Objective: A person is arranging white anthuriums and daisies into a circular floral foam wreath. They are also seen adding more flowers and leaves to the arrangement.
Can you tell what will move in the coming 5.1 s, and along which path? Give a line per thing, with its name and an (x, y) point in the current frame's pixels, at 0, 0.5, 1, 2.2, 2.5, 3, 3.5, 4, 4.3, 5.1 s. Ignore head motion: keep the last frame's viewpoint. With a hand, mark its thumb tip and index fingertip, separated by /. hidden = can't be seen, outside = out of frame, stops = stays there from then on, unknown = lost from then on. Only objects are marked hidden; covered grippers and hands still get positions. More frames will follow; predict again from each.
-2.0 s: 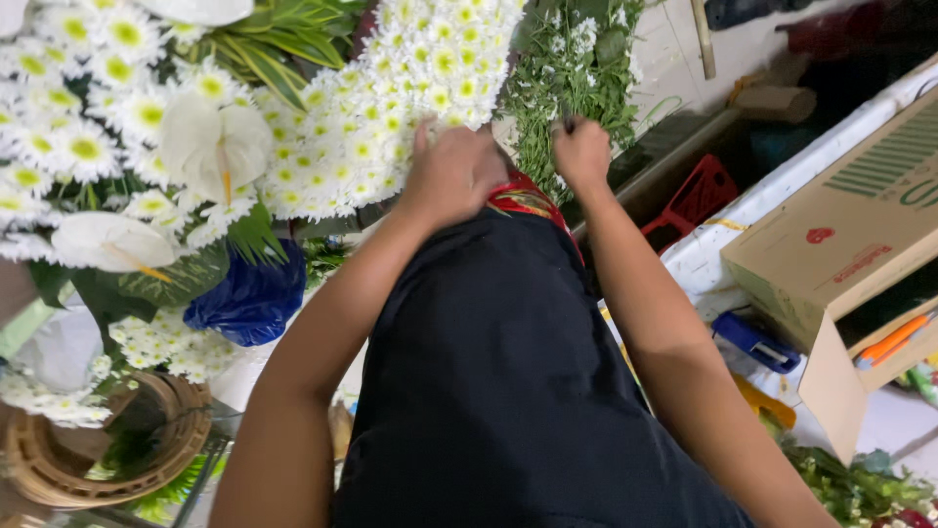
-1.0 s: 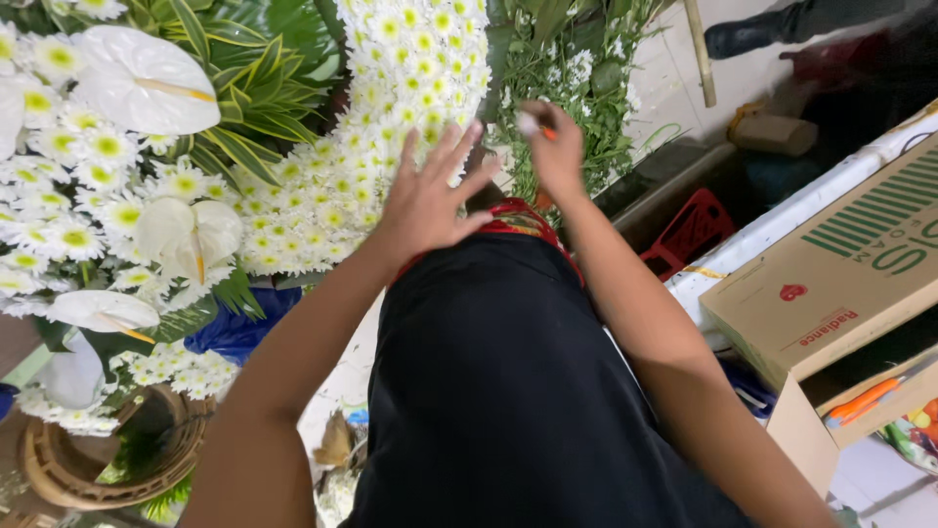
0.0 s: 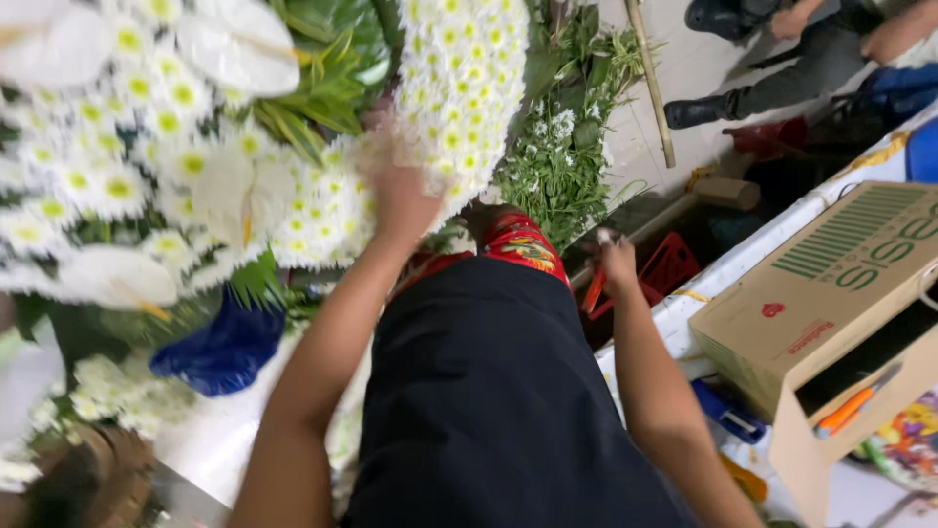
orange-handled knife: (598, 273) outside outside (513, 141) (532, 172) (531, 201) (520, 227) (518, 97) (500, 20) (440, 142)
leafy daisy stem with buds: hidden hidden outside (453, 49) (451, 33) stops
single white daisy: hidden hidden hidden (335, 302) (299, 249) (309, 226) (440, 184) (548, 95) outside (474, 10)
left hand: (461, 179)/(427, 164) (410, 199)/(397, 171) (432, 236)/(426, 227) (385, 266)/(372, 242) (353, 252)/(345, 259) (370, 239)/(372, 240) (494, 213)/(496, 214) (549, 119)/(555, 111) (540, 50)/(543, 31) (473, 148)/(474, 144)
right hand: (600, 231)/(599, 230) outside outside (498, 135)/(496, 123) (501, 159)/(492, 155) (544, 221)/(524, 198) (528, 252)/(527, 234) (584, 92)/(577, 68) outside/(596, 19) (482, 29)/outside

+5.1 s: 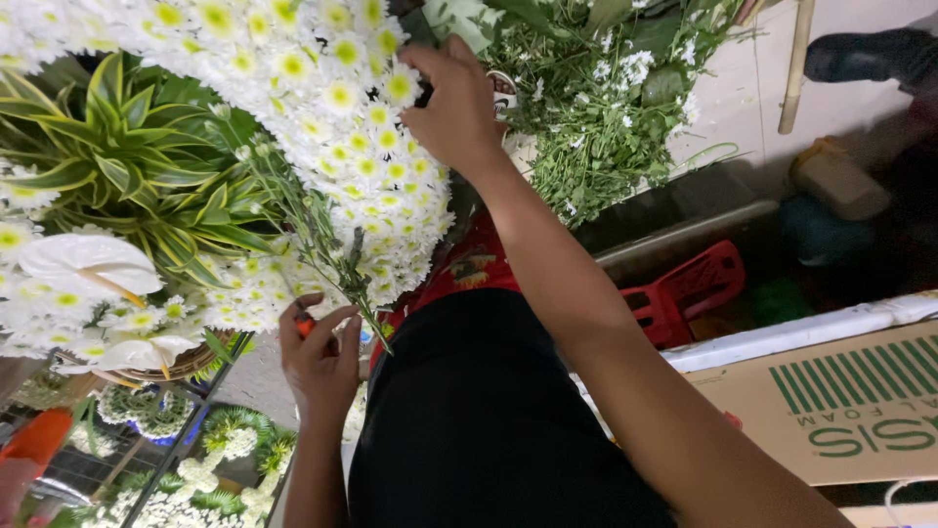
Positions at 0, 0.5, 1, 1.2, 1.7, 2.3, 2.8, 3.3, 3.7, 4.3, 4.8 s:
orange-handled knife: (306, 327) (318, 322) (321, 318) (401, 325) (469, 311) (520, 117) outside outside hidden (405, 469) (412, 516)
leafy daisy stem with buds: (315, 235) (315, 235) (315, 235) (315, 235) (302, 261) hidden hidden hidden hidden hidden hidden
single white daisy: (400, 87) (421, 80) (400, 93) hidden hidden hidden hidden hidden hidden hidden hidden
spray of white daisies: hidden hidden hidden hidden hidden hidden hidden outside outside (273, 431) (329, 490)
left hand: (354, 317)/(355, 311) (363, 316)/(365, 309) (369, 313)/(371, 304) (435, 368)/(399, 284) (391, 306)/(375, 289) (376, 317)/(379, 310) (398, 337)/(394, 320) (401, 329)/(400, 304) (404, 322)/(406, 296) (304, 411)/(311, 385) (332, 417)/(253, 395)
right hand: (413, 110)/(400, 56) (420, 106)/(415, 63) (412, 111)/(396, 68) (429, 251)/(445, 165) (429, 347)/(434, 280) (622, 126)/(627, 87) outside outside unknown

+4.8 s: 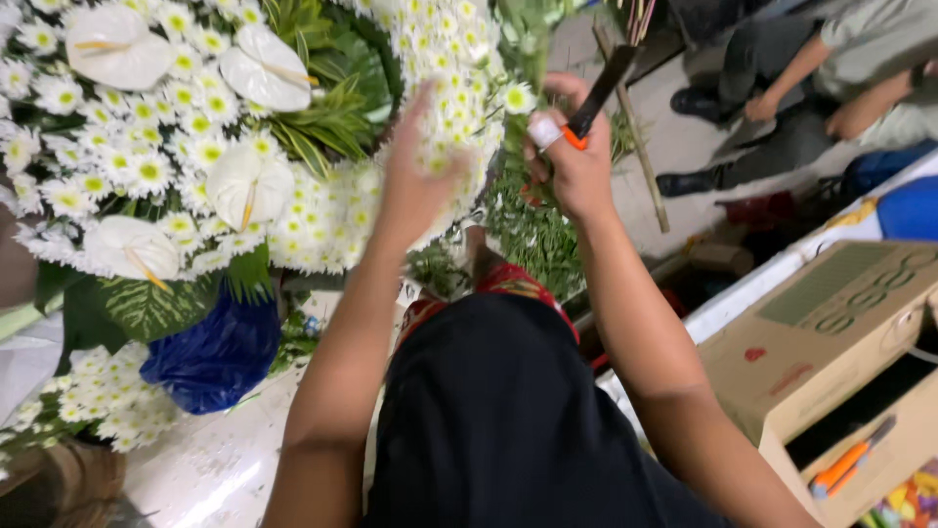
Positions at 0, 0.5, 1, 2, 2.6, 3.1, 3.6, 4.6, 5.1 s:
orange-handled knife: (577, 132) (600, 217) (561, 158) (460, 232) (483, 225) (492, 106) (465, 131) (420, 161) (402, 155)
spray of white daisies: (528, 66) (566, 128) (470, 112) (319, 251) (355, 214) (451, 131) (424, 103) (395, 152) (399, 158)
single white daisy: hidden hidden hidden hidden hidden (472, 144) (553, 47) (495, 62) (499, 50)
left hand: (467, 155)/(434, 77) (509, 240)/(479, 202) (520, 214)/(519, 194) (290, 250)/(262, 203) (381, 212)/(386, 206) (480, 133)/(475, 124) (467, 121)/(458, 101) (436, 156)/(440, 169) (443, 153)/(431, 165)
right hand: (530, 119)/(538, 92) (571, 207)/(583, 183) (503, 151)/(518, 98) (437, 228)/(423, 216) (455, 233)/(470, 219) (488, 174)/(491, 71) (540, 50)/(547, 28) (481, 71)/(481, 47) (480, 57)/(485, 51)

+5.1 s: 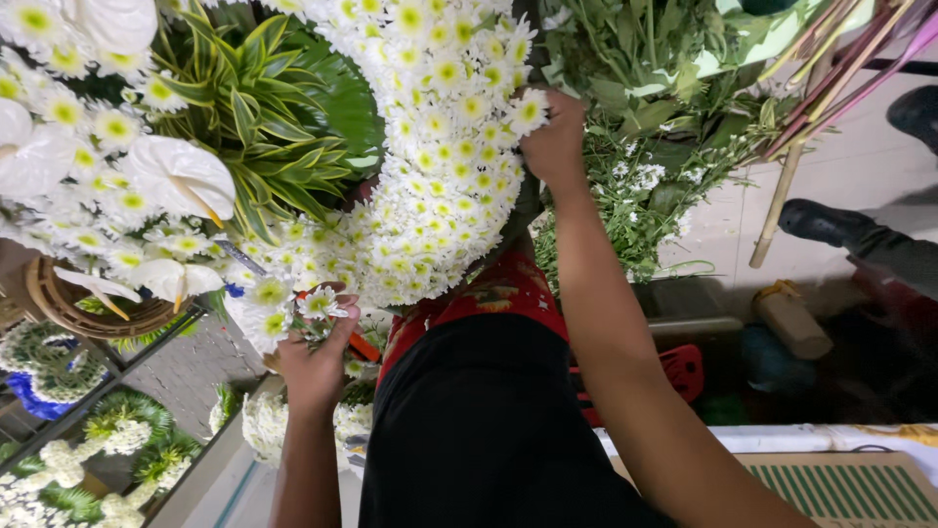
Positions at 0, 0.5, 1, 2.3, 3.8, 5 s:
orange-handled knife: (308, 304) (313, 310) (315, 308) (403, 402) (436, 420) (312, 446)
spray of white daisies: (300, 311) (309, 316) (311, 311) (223, 382) (212, 393) (265, 379)
left hand: (357, 309)/(351, 303) (359, 316)/(357, 309) (363, 314)/(361, 305) (231, 392)/(277, 364) (188, 373)/(199, 378) (322, 394)/(318, 375)
right hand: (501, 112)/(506, 111) (504, 116)/(507, 107) (509, 122)/(503, 114) (365, 383)/(376, 360) (414, 397)/(430, 397) (292, 472)/(327, 429)

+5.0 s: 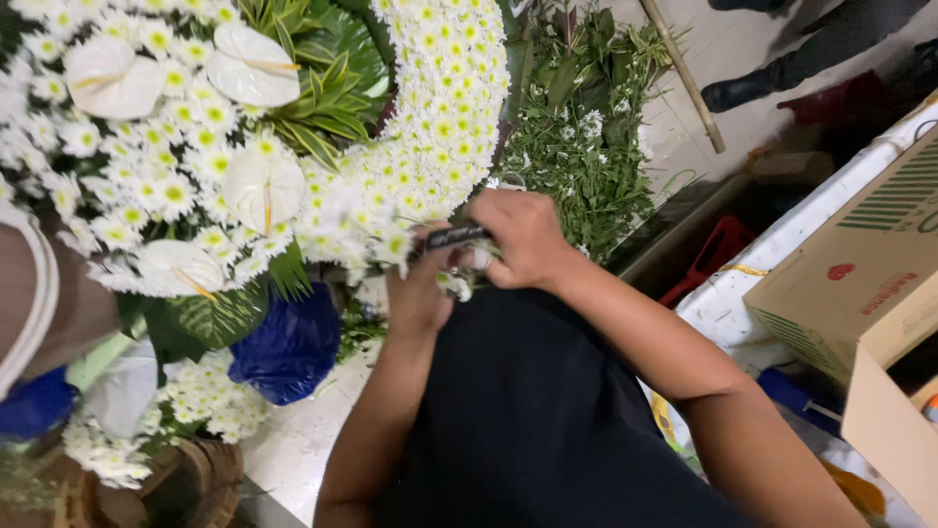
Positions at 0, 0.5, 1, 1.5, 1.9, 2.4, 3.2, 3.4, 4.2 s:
orange-handled knife: (466, 235) (504, 136) (423, 86) (374, 178) (366, 178) (340, 194) (291, 320) (288, 338) (289, 306)
spray of white daisies: (388, 249) (397, 164) (423, 108) (408, 187) (394, 190) (374, 209) (324, 338) (299, 360) (299, 333)
single white daisy: hidden hidden (464, 71) outside outside hidden hidden hidden hidden
left hand: (448, 228)/(434, 230) (437, 153)/(440, 177) (472, 82)/(446, 69) (411, 157)/(421, 157) (413, 155)/(422, 153) (392, 176)/(394, 173) (321, 320)/(324, 312) (316, 338)/(320, 329) (317, 310)/(326, 302)
right hand: (461, 262)/(471, 227) (514, 142)/(499, 145) (471, 29)/(456, 37) outside outside outside (539, 166)/(516, 177) (519, 149)/(495, 173) (534, 180)/(515, 176)

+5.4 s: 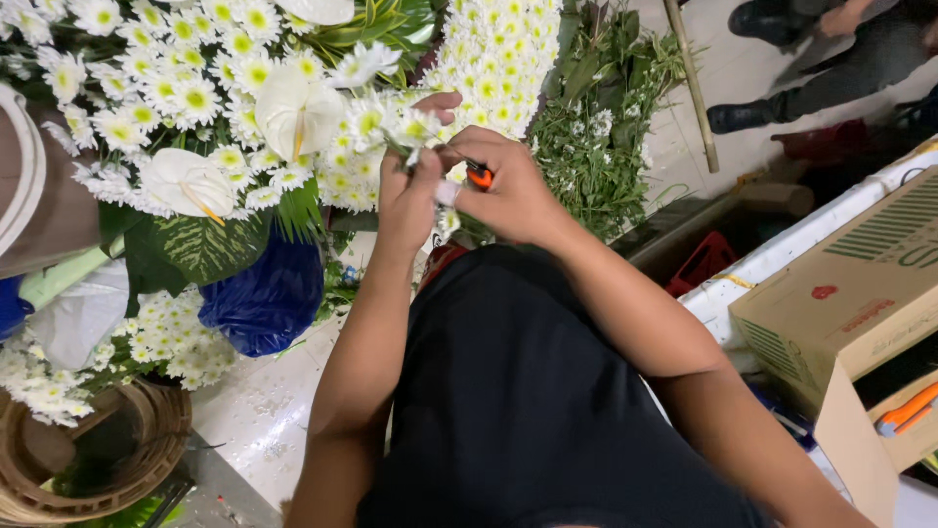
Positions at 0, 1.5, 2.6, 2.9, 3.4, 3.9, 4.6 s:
orange-handled knife: (478, 175) (589, 137) (513, 10) (518, 32) outside outside (714, 78)
spray of white daisies: (388, 129) (443, 119) (497, 13) (509, 37) outside outside (507, 19)
left hand: (426, 150)/(454, 122) (497, 121)/(504, 126) (547, 21)/(543, 31) (554, 41)/(553, 58) (629, 15)/(626, 27) (628, 13)/(630, 23) (532, 48)/(543, 20)
right hand: (435, 183)/(433, 163) (598, 153)/(572, 152) outside outside outside outside (704, 56)/(708, 54)

